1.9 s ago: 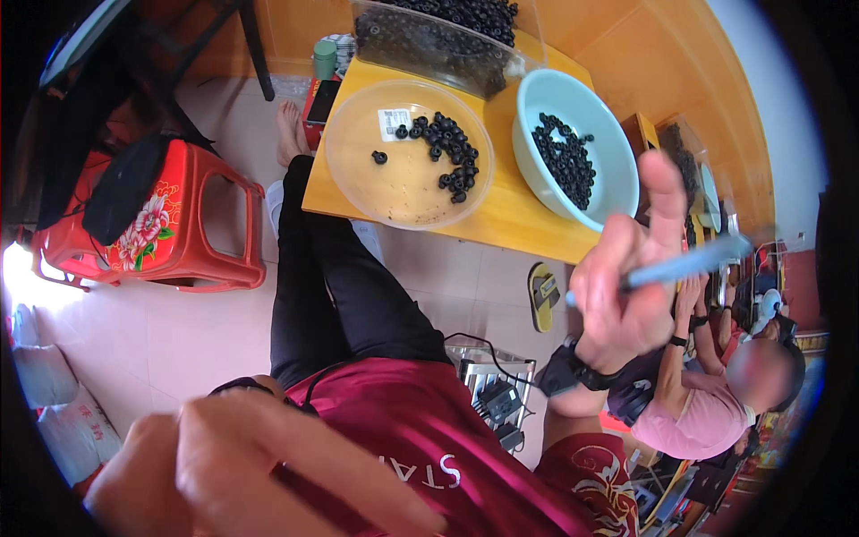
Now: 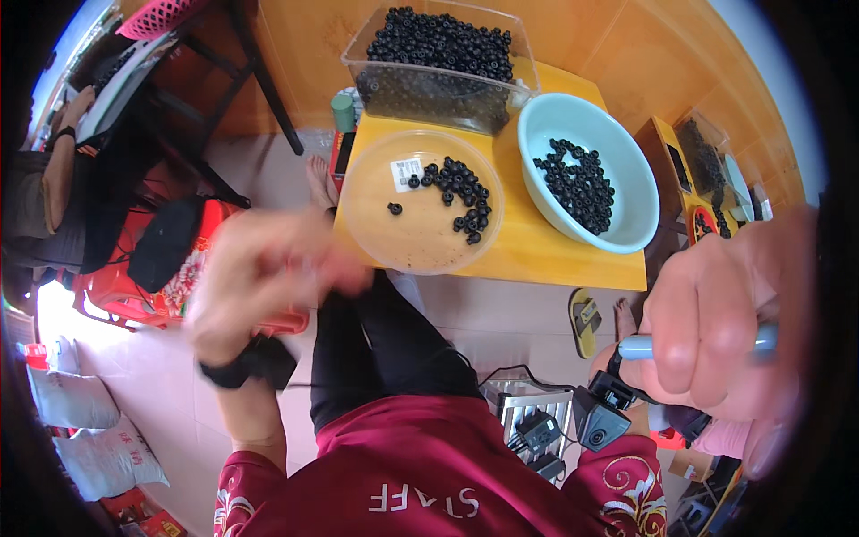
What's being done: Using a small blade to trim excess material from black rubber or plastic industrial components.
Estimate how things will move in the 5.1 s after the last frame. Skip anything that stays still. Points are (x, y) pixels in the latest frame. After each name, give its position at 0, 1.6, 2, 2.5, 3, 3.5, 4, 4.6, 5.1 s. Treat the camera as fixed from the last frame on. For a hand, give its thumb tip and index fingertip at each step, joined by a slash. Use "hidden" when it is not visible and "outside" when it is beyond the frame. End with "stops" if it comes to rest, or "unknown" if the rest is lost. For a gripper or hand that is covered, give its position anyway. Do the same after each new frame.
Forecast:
light blue utility knife: (698, 345) (431, 311) (431, 307) (493, 269) (448, 315) (613, 202) (564, 266) (479, 290) (457, 304)
small black rubber component: (395, 208) (394, 288) (396, 293) (399, 311) (433, 317) hidden hidden hidden hidden
left hand: (300, 274)/(307, 257) (387, 291)/(390, 276) (389, 295)/(394, 282) (392, 318)/(396, 304) (422, 312)/(421, 300) (443, 238)/(434, 228) (457, 220)/(455, 210) (409, 285)/(416, 266) (409, 293)/(416, 279)
right hand: (740, 458)/(737, 471) (437, 322)/(429, 295) (441, 321)/(433, 293) (503, 283)/(502, 257) (426, 331)/(428, 301) (595, 211)/(605, 189) (547, 273)/(553, 261) (479, 299)/(479, 282) (456, 315)/(460, 296)

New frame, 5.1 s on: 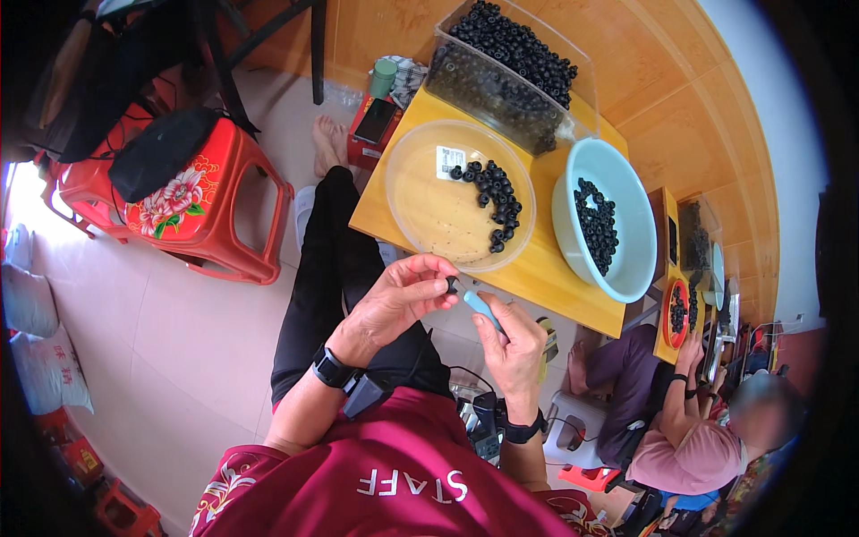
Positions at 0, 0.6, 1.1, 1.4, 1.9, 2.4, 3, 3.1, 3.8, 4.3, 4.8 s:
light blue utility knife: (479, 306) (475, 309) (479, 310) (516, 297) (479, 318) (479, 318) (475, 329) (480, 327) (560, 296) (536, 299) (518, 286)
small black rubber component: (451, 285) (453, 287) (452, 299) (456, 304) (455, 294) (454, 298) hidden hidden hidden hidden hidden
small black rubber component: (497, 247) (497, 247) (497, 247) (497, 247) (497, 247) (497, 247) (497, 247) (497, 247) (497, 245) (491, 235) (485, 275)
left hand: (440, 283)/(449, 271) (441, 288)/(450, 274) (444, 298)/(447, 288) (446, 300)/(451, 292) (443, 295)/(446, 283) (445, 298)/(444, 288) (457, 328)/(462, 307) (461, 326)/(466, 307) (488, 245)/(498, 241) (482, 232)/(490, 230) (477, 277)/(486, 266)
right hand: (475, 317)/(484, 299) (474, 321)/(483, 301) (481, 319)/(486, 300) (512, 304)/(517, 286) (478, 330)/(486, 309) (476, 328)/(485, 308) (461, 335)/(468, 313) (473, 329)/(478, 307) (546, 295)/(556, 283) (521, 300)/(527, 289) (515, 299)/(513, 289)

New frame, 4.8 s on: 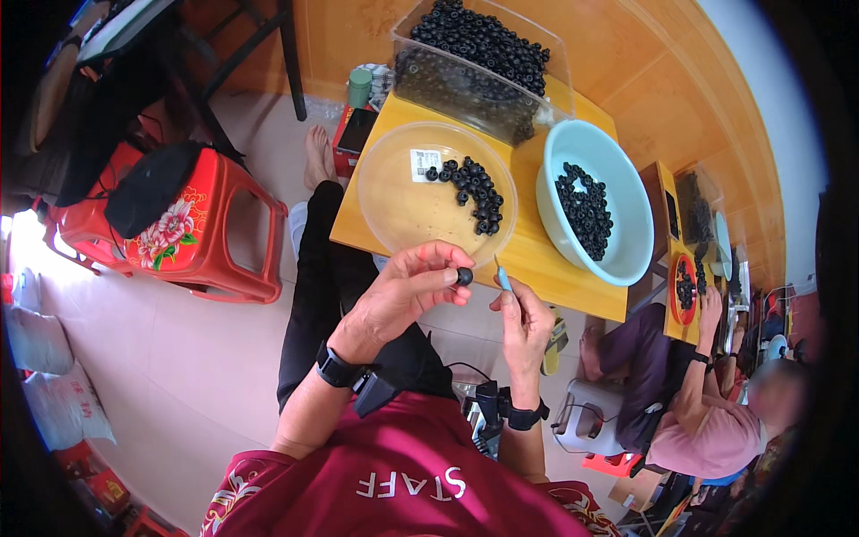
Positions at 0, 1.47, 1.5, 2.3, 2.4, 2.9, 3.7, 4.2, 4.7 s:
light blue utility knife: (505, 282) (524, 296) (522, 297) (498, 304) (490, 316) (639, 252) (555, 284) (508, 283) (466, 302)
small black rubber component: (463, 275) (463, 304) (464, 304) (466, 328) (471, 322) hidden hidden hidden hidden
left hand: (456, 278)/(465, 266) (456, 303)/(459, 291) (456, 301)/(460, 290) (462, 326)/(462, 305) (467, 319)/(466, 299) (466, 243)/(468, 228) (457, 234)/(467, 228) (439, 269)/(450, 255) (430, 279)/(437, 264)
right hand: (503, 296)/(501, 285) (515, 304)/(520, 290) (508, 306)/(514, 291) (466, 333)/(468, 312) (465, 333)/(467, 310) (613, 252)/(626, 237) (536, 289)/(539, 283) (492, 303)/(486, 292) (464, 313)/(466, 296)

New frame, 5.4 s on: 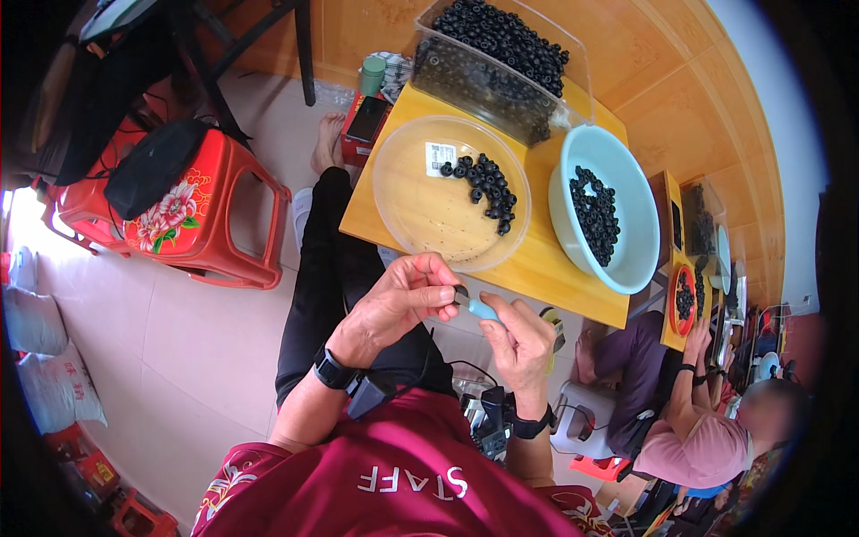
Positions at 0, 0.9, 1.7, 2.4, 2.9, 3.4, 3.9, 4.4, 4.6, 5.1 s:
light blue utility knife: (481, 309) (485, 319) (484, 327) (612, 248) (514, 234) (516, 253) (521, 242) (499, 283) (471, 300) (464, 298)
round clear plastic tray: (452, 193) (452, 193) (452, 193) (452, 193) (451, 195) (453, 212) (453, 204) stops
small black rubber component: (447, 169) (447, 169) (447, 169) (447, 169) (447, 169) (453, 188) (461, 205) (438, 269) (438, 274) (441, 278)
left hand: (449, 290)/(451, 283) (450, 295)/(449, 284) (461, 321)/(463, 302) (451, 297)/(451, 290) (442, 220)/(442, 214) (439, 186)/(444, 177) (460, 208)/(463, 195) (426, 269)/(435, 256) stops
right hand: (482, 318)/(487, 300) (483, 330)/(490, 308) (471, 331)/(478, 307) (598, 245)/(619, 226) (504, 249)/(517, 221) (504, 268)/(513, 244) (504, 262)/(515, 236) (499, 299)/(499, 277) (470, 314)/(473, 287) (464, 311)/(471, 285)

